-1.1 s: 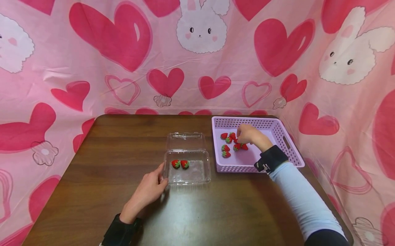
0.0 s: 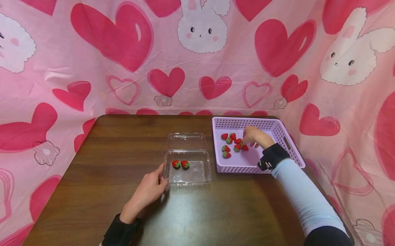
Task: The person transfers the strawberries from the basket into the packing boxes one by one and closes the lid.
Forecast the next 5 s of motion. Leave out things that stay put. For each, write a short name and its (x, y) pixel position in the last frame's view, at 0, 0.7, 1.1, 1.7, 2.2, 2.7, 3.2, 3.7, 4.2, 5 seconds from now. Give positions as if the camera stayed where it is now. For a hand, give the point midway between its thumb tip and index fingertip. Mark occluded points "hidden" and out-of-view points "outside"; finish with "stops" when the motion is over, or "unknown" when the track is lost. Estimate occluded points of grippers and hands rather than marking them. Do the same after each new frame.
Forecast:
right hand: (244, 143) (244, 143) (244, 144) (243, 144) (243, 145) (244, 147) (245, 147) (243, 146) (240, 145) (232, 145)

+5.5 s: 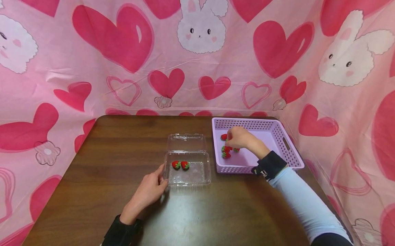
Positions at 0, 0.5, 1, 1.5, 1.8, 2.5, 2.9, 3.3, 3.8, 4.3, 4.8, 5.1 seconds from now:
red strawberry: hidden hidden (217, 150) (206, 149) (202, 153) (197, 158) (195, 160) (194, 161) stops
right hand: (227, 144) (222, 145) (214, 146) (206, 151) (201, 155) (196, 161) (193, 163) stops

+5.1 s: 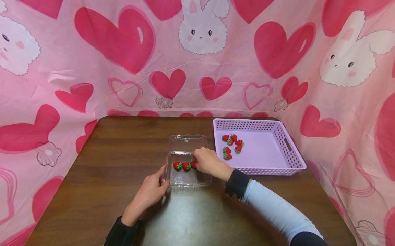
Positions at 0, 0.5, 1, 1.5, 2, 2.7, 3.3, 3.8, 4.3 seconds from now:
right hand: (193, 166) (195, 164) (198, 160) (203, 150) (212, 143) (225, 142) (230, 143) (235, 145) (236, 145)

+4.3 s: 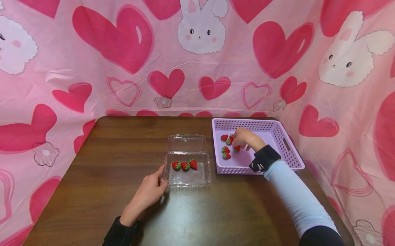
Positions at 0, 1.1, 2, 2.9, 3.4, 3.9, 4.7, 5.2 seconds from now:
right hand: (235, 145) (235, 147) (236, 148) (237, 149) (236, 150) stops

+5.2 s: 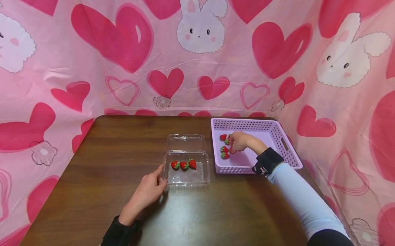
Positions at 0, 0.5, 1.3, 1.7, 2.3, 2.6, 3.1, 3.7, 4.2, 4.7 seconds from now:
red strawberry: (233, 151) (227, 150) (221, 149) (217, 149) (212, 150) (207, 153) (201, 158) (199, 162) (198, 165) (198, 165)
right hand: (232, 151) (229, 152) (220, 151) (216, 151) (211, 154) (206, 156) (200, 161) (196, 164) stops

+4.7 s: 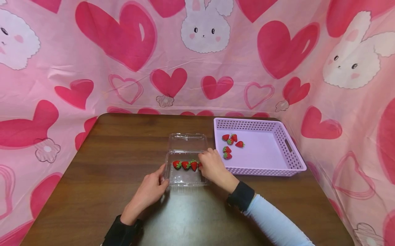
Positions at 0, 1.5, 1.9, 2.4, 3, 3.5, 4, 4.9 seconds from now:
right hand: (199, 166) (214, 150) (223, 149) (228, 154) (227, 157) stops

